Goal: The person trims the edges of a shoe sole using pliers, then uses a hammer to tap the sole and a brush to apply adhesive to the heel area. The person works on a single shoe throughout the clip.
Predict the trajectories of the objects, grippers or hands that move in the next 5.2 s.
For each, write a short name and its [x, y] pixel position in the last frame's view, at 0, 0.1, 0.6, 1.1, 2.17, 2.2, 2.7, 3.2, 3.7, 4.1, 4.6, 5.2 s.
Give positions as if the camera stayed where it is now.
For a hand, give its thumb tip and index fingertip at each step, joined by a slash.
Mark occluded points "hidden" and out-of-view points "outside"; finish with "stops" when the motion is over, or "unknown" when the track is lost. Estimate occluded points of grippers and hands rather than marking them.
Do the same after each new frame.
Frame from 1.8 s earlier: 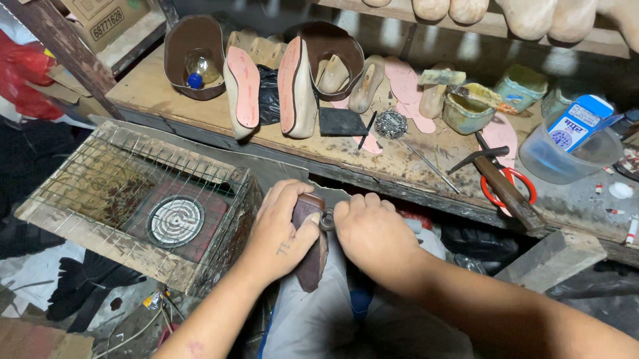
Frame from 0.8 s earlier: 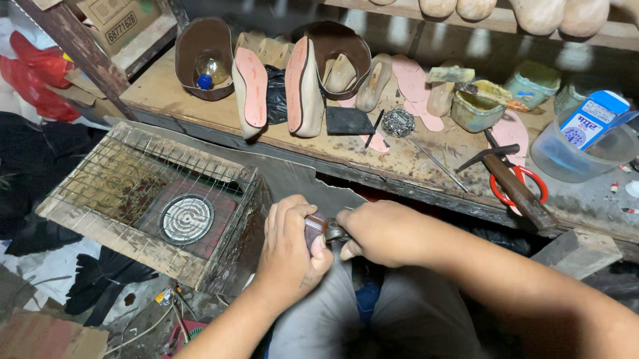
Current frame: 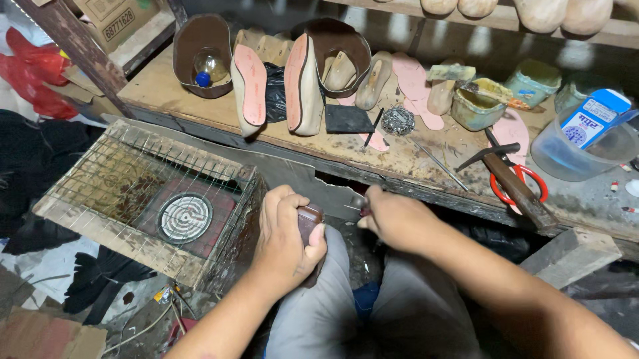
brown shoe on a wooden last: [310, 234] [311, 234] [367, 241] [349, 248] [349, 246] [348, 246] [349, 250] [347, 249] [346, 248] [346, 249] [342, 237] [347, 240]
metal pincer pliers with grey handles: [360, 205] [385, 189] [410, 159] [415, 165] stops
cobbler's hammer with wooden handle: [512, 182] [512, 182] [512, 182] [505, 171] [512, 248] [520, 272] [435, 262] [463, 256] [415, 261] [449, 267] [425, 242] [423, 234]
left hand: [320, 230]/[301, 198] [326, 228]/[302, 191] [373, 258]/[389, 217] [384, 275]/[391, 227] [387, 266]/[377, 231] [387, 266]/[378, 231] [387, 272]/[383, 232] [387, 273]/[374, 214] [385, 268]/[373, 213] [386, 273]/[391, 220] [360, 255]/[337, 207] [364, 265]/[344, 215]
right hand: [364, 223]/[379, 205] [382, 205]/[391, 183] [407, 176]/[416, 153] [499, 187]/[512, 172] [462, 257]/[461, 251] [469, 260]/[465, 262] [424, 273]/[442, 266] [419, 276]/[429, 262] [408, 281]/[425, 268] [430, 279]/[439, 263] [433, 258]/[428, 220] [435, 251]/[438, 216]

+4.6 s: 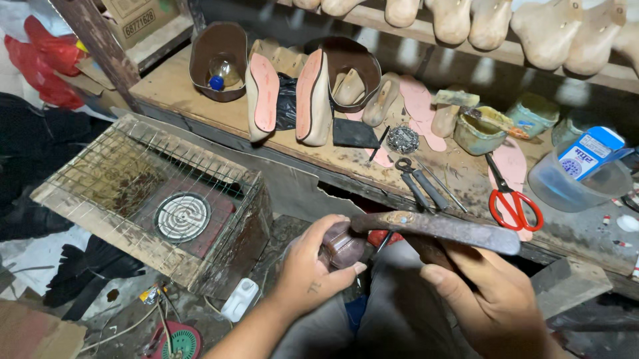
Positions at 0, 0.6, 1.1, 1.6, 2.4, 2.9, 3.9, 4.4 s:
brown shoe on a wooden last: [342, 247] [347, 251] [313, 294] [320, 275] [344, 260] [351, 249] [355, 257] [354, 249]
cobbler's hammer with wooden handle: [434, 251] [438, 250] [396, 246] [373, 261] [362, 268] [426, 257] [408, 244] [409, 286]
left hand: [359, 266]/[340, 217] [362, 277]/[346, 225] [289, 220]/[326, 228] [276, 221]/[301, 218] [292, 221]/[302, 230] [341, 254]/[336, 238] [341, 260]/[334, 246] [342, 241]/[336, 223]
right hand: [432, 274]/[429, 236] [434, 268]/[439, 234] [398, 258]/[394, 222] [368, 280]/[369, 246] [363, 295]/[370, 284] [429, 277]/[437, 244] [411, 259]/[413, 231] [410, 307]/[421, 278]

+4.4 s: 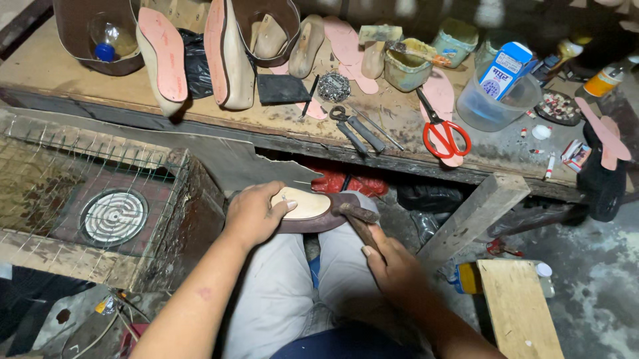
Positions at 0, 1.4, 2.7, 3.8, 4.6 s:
brown shoe on a wooden last: [308, 209] [308, 212] [306, 212] [308, 231] [243, 231]
cobbler's hammer with wooden handle: [364, 231] [388, 215] [380, 219] [409, 217] [322, 215]
left hand: [294, 204]/[285, 188] [301, 218]/[280, 207] [300, 216]/[281, 206] [300, 265]/[308, 211] [232, 228]/[225, 207]
right hand: [369, 250]/[375, 221] [392, 229]/[396, 201] [386, 229]/[390, 202] [415, 229]/[416, 202] [325, 238]/[324, 198]

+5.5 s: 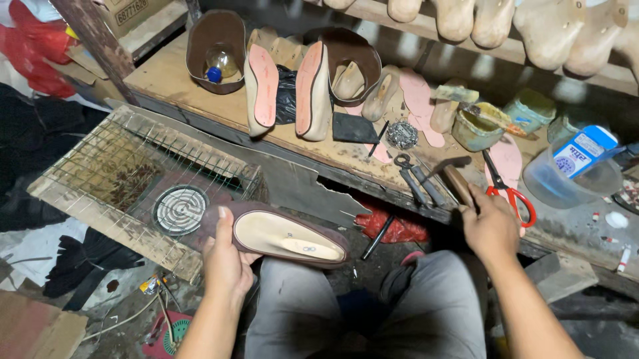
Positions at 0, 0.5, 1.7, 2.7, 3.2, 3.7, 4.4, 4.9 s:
brown shoe on a wooden last: [277, 234] [299, 232] [287, 205] [309, 222] [303, 218] [291, 212] [279, 202] [323, 215]
metal pincer pliers with grey handles: [416, 181] [416, 181] [367, 213] [337, 258] [338, 250] [383, 271] [385, 197] [374, 186]
left hand: [222, 211]/[242, 211] [280, 170]/[291, 178] [263, 177]/[289, 160] [318, 186]/[331, 196] [303, 181]/[321, 192] [289, 175]/[300, 175] [283, 184]/[270, 163] [319, 221]/[315, 186]
right hand: [462, 208]/[471, 184] [469, 209]/[479, 190] [375, 230]/[358, 216] [331, 254]/[317, 252] [312, 241]/[319, 252] [358, 264]/[363, 268] [376, 210]/[371, 198] [362, 184]/[357, 177]

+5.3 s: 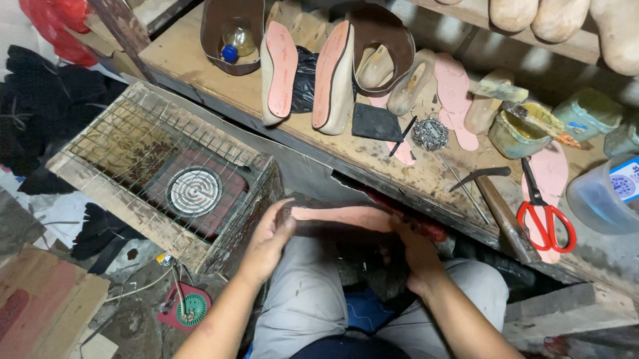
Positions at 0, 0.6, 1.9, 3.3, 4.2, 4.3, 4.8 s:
brown shoe on a wooden last: [339, 219] [287, 217] [277, 208] stops
metal pincer pliers with grey handles: [364, 212] [310, 259] [347, 241] [340, 276] stops
left hand: [290, 217]/[295, 202] [271, 175]/[284, 181] [258, 177]/[253, 158] [261, 178]/[268, 156] [241, 167]/[256, 156] [240, 167]/[255, 156] [247, 165]/[257, 153]
right hand: [392, 220]/[385, 225] [307, 257]/[296, 239] [339, 243]/[333, 235] [326, 272]/[322, 263] stops

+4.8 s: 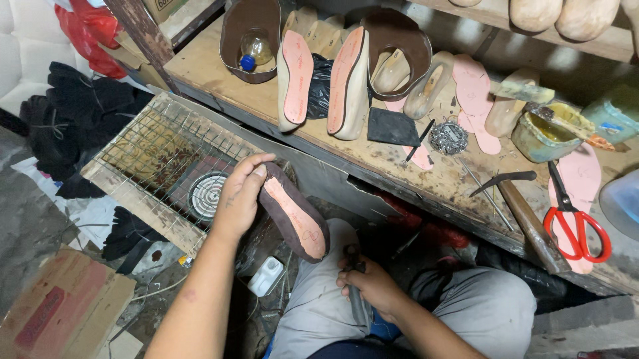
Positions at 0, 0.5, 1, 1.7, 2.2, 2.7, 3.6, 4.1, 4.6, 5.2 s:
brown shoe on a wooden last: [294, 211] [286, 212] [338, 289] [339, 286] [344, 287] [347, 291] [355, 296] [357, 295] [358, 296] [359, 303]
metal pincer pliers with grey handles: [356, 282] [405, 218] [491, 180] [491, 181] [512, 194] stops
left hand: [264, 171]/[273, 159] [284, 201]/[255, 154] [337, 246]/[335, 199] [338, 243]/[336, 197] [346, 245]/[342, 199] [357, 254]/[348, 199] [370, 259]/[367, 209] [369, 257]/[373, 211] [370, 262]/[379, 214] [371, 276]/[379, 215]
right hand: [345, 274]/[340, 267] [398, 241]/[407, 201] [494, 193]/[499, 169] [482, 204]/[502, 168] [425, 209]/[429, 192] [357, 235]/[364, 219] [380, 252]/[372, 237] [382, 239]/[375, 224] [381, 213]/[388, 203] [379, 223]/[384, 212]

